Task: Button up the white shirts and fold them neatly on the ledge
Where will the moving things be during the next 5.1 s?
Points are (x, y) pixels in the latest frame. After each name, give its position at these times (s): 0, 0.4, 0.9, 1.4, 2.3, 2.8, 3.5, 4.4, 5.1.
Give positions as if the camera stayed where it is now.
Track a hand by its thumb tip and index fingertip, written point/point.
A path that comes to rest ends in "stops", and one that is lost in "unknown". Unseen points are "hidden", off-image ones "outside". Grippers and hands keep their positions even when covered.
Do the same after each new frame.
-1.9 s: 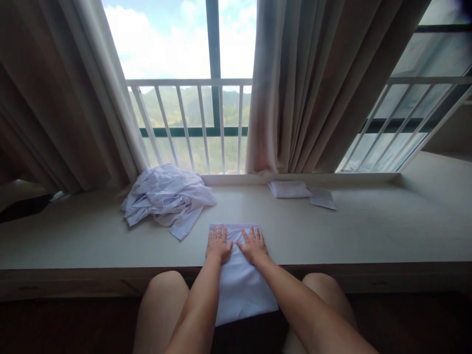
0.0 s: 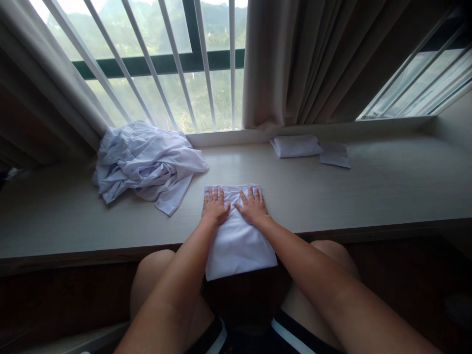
white shirt: (238, 234) (237, 212) (235, 200) (237, 205) (239, 234) (239, 230) (242, 229) (244, 230) (245, 225)
left hand: (229, 203)/(221, 189) (229, 186)/(222, 175) unknown
right hand: (234, 204)/(242, 190) (233, 186)/(242, 175) (233, 177)/(241, 168) (234, 181)/(241, 171) (240, 208)/(248, 194) (241, 203)/(245, 189) (259, 266)/(242, 246) (268, 261)/(251, 249) (275, 241)/(264, 227)

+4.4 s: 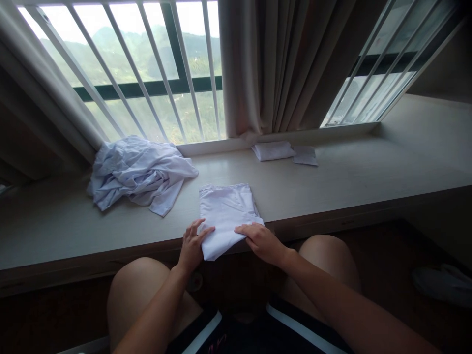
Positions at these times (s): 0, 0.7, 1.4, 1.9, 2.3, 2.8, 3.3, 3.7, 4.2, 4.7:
white shirt: (228, 218) (229, 215) (226, 205) (223, 206) (223, 204) (224, 206) (230, 204) (226, 203) (224, 195) (225, 206)
left hand: (204, 239)/(214, 229) (211, 227)/(216, 223) (200, 210)/(202, 221) (203, 197)/(205, 211) (203, 199)/(204, 210) (203, 200)/(200, 203) (227, 208)/(222, 198) (225, 205)/(224, 195) (221, 196)/(218, 186) (219, 206)/(217, 195)
right hand: (247, 239)/(233, 232) (255, 226)/(245, 215) (245, 205)/(243, 205) (240, 192)/(242, 202) (241, 191)/(242, 200) (242, 192)/(242, 199) (243, 194)/(248, 188) (225, 203)/(228, 194) (222, 195)/(225, 186) (223, 206)/(227, 195)

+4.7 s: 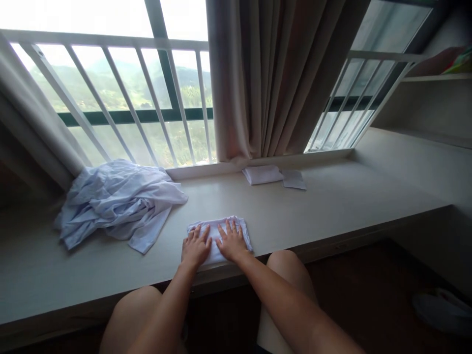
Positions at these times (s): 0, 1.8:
right hand: (215, 239)/(220, 225) (226, 257)/(222, 256)

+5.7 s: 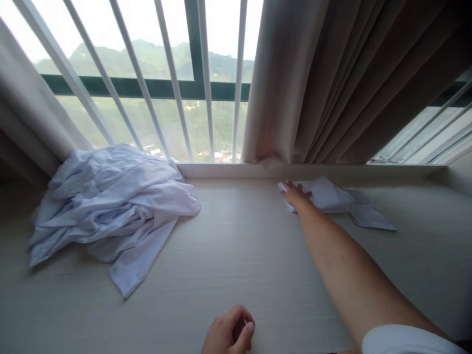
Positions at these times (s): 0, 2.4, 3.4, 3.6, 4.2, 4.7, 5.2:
white shirt: (134, 218) outside outside outside (288, 268) (231, 259) (232, 257)

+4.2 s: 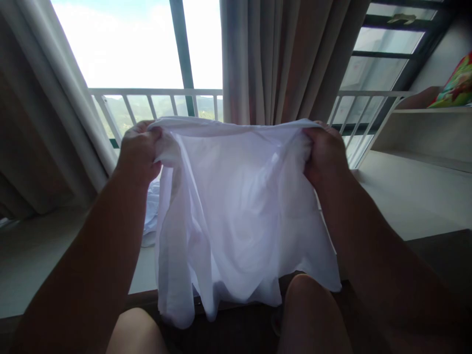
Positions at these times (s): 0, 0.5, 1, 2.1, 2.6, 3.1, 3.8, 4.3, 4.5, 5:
white shirt: (237, 211) (221, 232) (221, 235) (223, 232) stops
left hand: (163, 126)/(165, 122) (202, 213)/(201, 209) (195, 248)/(192, 248) (200, 233)/(200, 236) (214, 234)/(217, 234) (221, 238)/(223, 237) (215, 239)/(217, 237) (223, 240)/(222, 235) stops
right hand: (294, 127)/(290, 134) (235, 207)/(234, 200) (230, 245)/(234, 249) (226, 237)/(229, 241) (225, 238)/(226, 239) (222, 239)/(223, 238) (225, 233)/(227, 238) (224, 241)/(225, 244) stops

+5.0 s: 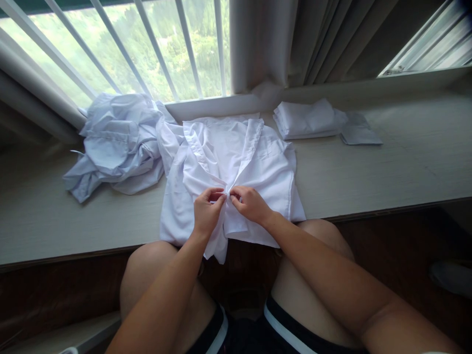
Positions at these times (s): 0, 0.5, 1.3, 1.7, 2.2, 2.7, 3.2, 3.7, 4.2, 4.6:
right hand: (233, 198)/(230, 201) (227, 196)/(228, 197) (226, 196)/(228, 194) stops

